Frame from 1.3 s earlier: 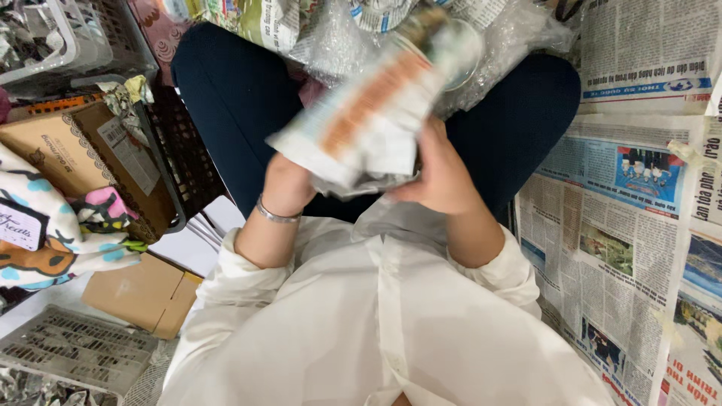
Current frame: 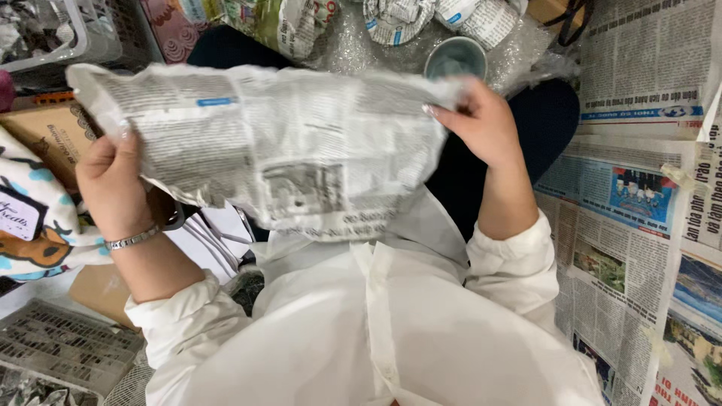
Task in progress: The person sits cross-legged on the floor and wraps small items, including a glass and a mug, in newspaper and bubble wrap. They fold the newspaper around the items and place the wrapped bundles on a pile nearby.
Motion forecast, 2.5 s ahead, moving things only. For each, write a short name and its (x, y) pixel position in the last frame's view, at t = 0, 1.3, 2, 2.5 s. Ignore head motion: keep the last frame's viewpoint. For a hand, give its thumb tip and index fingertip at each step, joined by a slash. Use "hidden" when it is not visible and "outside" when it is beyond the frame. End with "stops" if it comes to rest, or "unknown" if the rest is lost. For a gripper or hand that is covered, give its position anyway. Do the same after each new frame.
crumpled newspaper sheet: (288, 141) (435, 86) (398, 110) (447, 94)
blue ceramic mug: (456, 62) (599, 108) (428, 68) (442, 70)
left hand: (129, 136)/(139, 136) (314, 132)/(305, 124) (318, 125)/(316, 131) (424, 95)/(414, 96)
right hand: (434, 114)/(440, 84) (539, 149)/(594, 138) (410, 108)/(414, 92) (453, 122)/(468, 90)

